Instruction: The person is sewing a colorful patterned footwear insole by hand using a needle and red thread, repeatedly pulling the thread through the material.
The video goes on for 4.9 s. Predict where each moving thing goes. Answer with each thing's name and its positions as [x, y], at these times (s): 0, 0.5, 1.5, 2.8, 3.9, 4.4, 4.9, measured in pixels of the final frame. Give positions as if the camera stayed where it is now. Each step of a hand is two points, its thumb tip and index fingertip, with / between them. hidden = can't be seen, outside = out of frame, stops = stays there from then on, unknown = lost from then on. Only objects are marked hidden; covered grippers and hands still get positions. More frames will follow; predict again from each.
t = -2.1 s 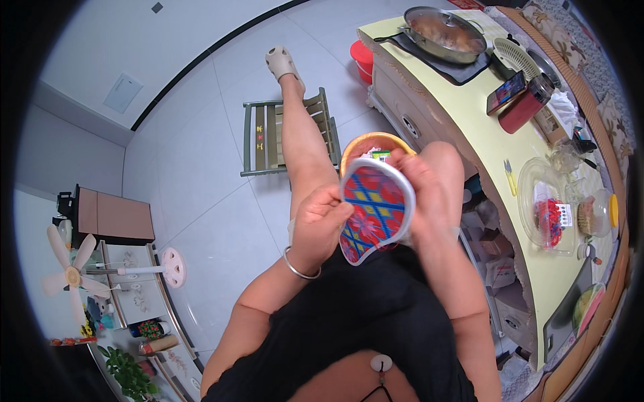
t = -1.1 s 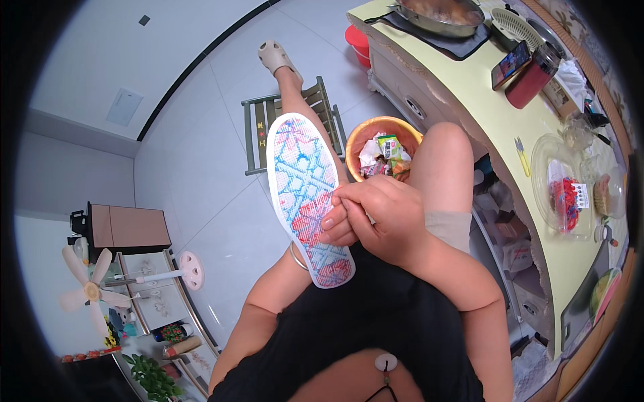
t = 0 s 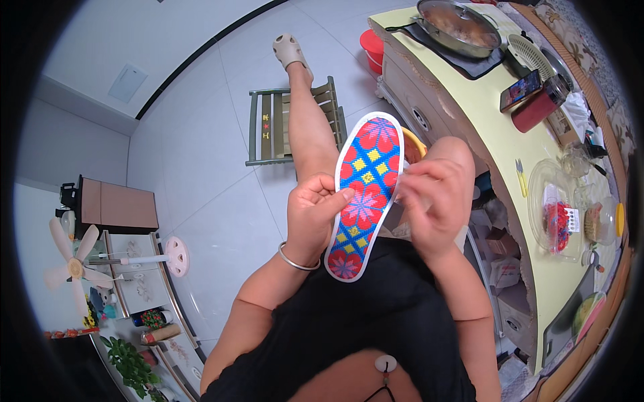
colorful embroidered insole: [364, 197] [280, 174] [359, 197] [380, 205] [318, 195] [318, 197] [367, 201]
needle with red thread: [401, 175] [580, 194] [363, 187] hidden [342, 192] [343, 195] [369, 185]
left hand: [350, 191]/[348, 189] [274, 166]/[271, 172] [347, 191]/[341, 189] [356, 199]/[359, 191] [333, 187]/[336, 200] [334, 188]/[338, 202] [352, 193]/[362, 186]
right hand: [399, 187]/[402, 177] [597, 205]/[599, 207] [377, 195]/[376, 188] [408, 168]/[401, 162] [362, 199]/[361, 193] [362, 201]/[360, 193] [373, 194]/[373, 187]

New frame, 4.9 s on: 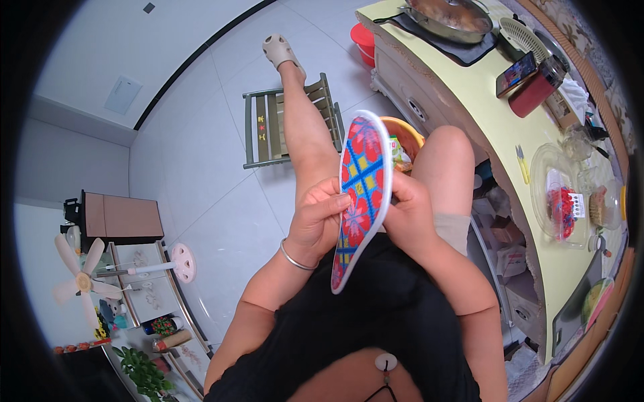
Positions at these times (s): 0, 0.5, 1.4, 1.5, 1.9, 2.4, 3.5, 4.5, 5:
colorful embroidered insole: [361, 198] [346, 187] [353, 195] [354, 195] [354, 196] [356, 197] [361, 195] [302, 194] [313, 198]
needle with red thread: [360, 182] [389, 170] [357, 186] [360, 184] [358, 185] [355, 191] hidden [419, 161] [338, 191]
left hand: [345, 191]/[355, 183] [330, 180]/[325, 184] [342, 187]/[335, 188] [344, 188]/[337, 189] [344, 189]/[337, 190] [349, 195]/[338, 201] [340, 190]/[342, 182] [308, 175]/[314, 185] [330, 187]/[331, 198]
right hand: [367, 191]/[366, 184] [430, 180]/[429, 178] [372, 194]/[370, 187] [374, 190]/[372, 184] [372, 191]/[370, 185] [365, 197]/[368, 194] [392, 180]/[389, 177] [441, 165]/[439, 156] [357, 196]/[352, 190]

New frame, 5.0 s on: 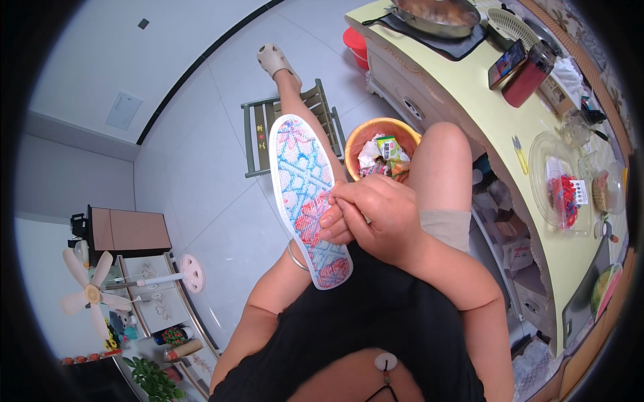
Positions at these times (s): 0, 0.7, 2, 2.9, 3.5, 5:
colorful embroidered insole: [308, 202] [333, 202] [263, 183] [346, 201] [347, 202] [230, 262]
needle with red thread: [330, 194] [343, 194] [602, 177] [349, 189] [349, 191] [490, 169]
left hand: [325, 191]/[326, 201] [331, 194]/[344, 196] [257, 173]/[255, 179] [335, 191]/[329, 191] [338, 195]/[332, 196] [252, 173]/[255, 178]
right hand: [349, 198]/[343, 192] [359, 198]/[355, 191] [610, 180]/[611, 181] [365, 194]/[363, 188] [363, 198]/[365, 196] [509, 148]/[507, 144]

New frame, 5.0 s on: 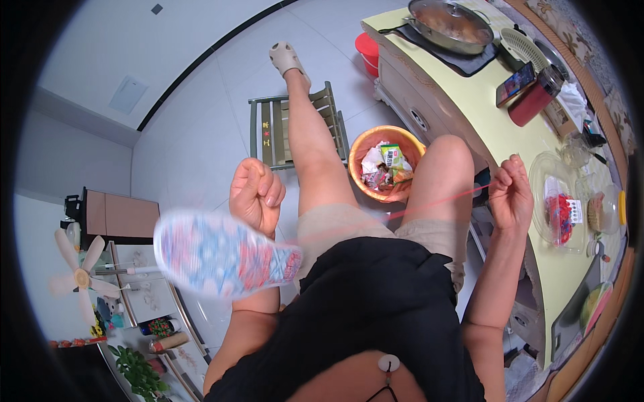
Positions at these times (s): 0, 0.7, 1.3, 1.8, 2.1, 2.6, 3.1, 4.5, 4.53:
colorful embroidered insole: [231, 256] [316, 278] [338, 193] [371, 197] [341, 204] [324, 206] [328, 206] [368, 197] [364, 195]
needle with red thread: [493, 183] [537, 211] [513, 196] [407, 194] [378, 188] [347, 198] [349, 199] [368, 192] [375, 187]
left hand: [264, 168]/[267, 173] [344, 257]/[354, 261] [326, 183]/[332, 175] [358, 195]/[358, 183] [341, 191]/[352, 199] [339, 197]/[338, 209] [341, 198]/[344, 211] [358, 190]/[354, 185] [356, 187]/[351, 182]
right hand: [512, 164]/[510, 161] [556, 200]/[551, 186] [525, 189]/[525, 180] [406, 184]/[401, 181] [385, 191]/[385, 188] [362, 202]/[361, 197] [363, 202]/[363, 197] [384, 201]/[385, 195] [387, 202]/[390, 198]

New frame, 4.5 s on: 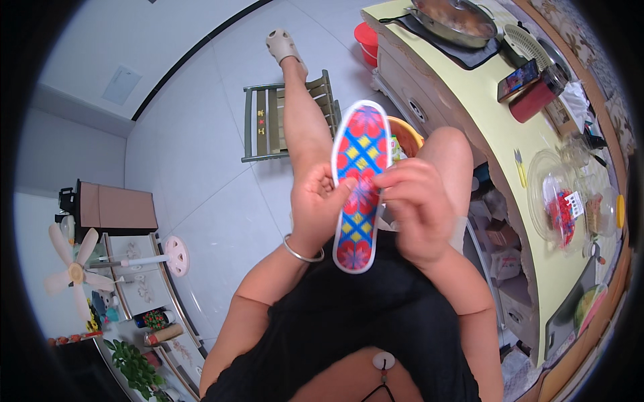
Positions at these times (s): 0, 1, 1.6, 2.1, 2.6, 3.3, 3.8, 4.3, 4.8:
colorful embroidered insole: [360, 187] [355, 195] [353, 194] [354, 193] [357, 196] [375, 191] [270, 174] [308, 190] [314, 193]
needle with red thread: [372, 180] [360, 183] [362, 183] [363, 184] [358, 189] [460, 175] [504, 170] [383, 178] [337, 190]
left hand: [352, 179]/[347, 174] [346, 189]/[340, 182] [346, 188]/[341, 182] [347, 190]/[341, 183] [350, 195]/[342, 195] [354, 186]/[356, 179] [259, 165]/[264, 158] [319, 177]/[323, 187] [335, 186]/[344, 197]
right hand: [385, 196]/[388, 192] [376, 188]/[375, 183] [374, 188]/[374, 182] [373, 190]/[373, 184] [367, 197]/[370, 194] [381, 180]/[373, 170] [530, 161]/[532, 169] [400, 181]/[398, 173] [355, 195]/[352, 190]

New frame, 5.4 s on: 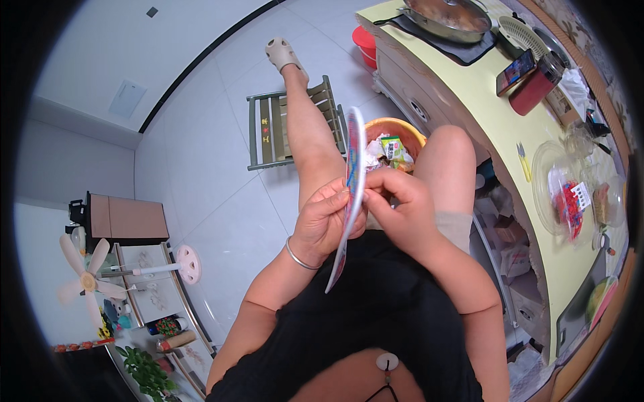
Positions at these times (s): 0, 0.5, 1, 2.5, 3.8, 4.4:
colorful embroidered insole: [352, 198] [355, 199] [287, 172] [351, 199] [374, 195] [219, 199]
needle with red thread: [364, 188] [391, 170] [582, 160] [354, 186] hidden [554, 181]
left hand: [344, 189]/[361, 188] [347, 190]/[348, 179] [276, 171]/[273, 170] [345, 193]/[338, 190] [355, 189]/[358, 182] [212, 173]/[216, 171]
right hand: [365, 192]/[364, 188] [395, 178]/[396, 166] [600, 176]/[600, 173] [372, 196]/[370, 191] [380, 177]/[368, 165] [568, 174]/[568, 170]

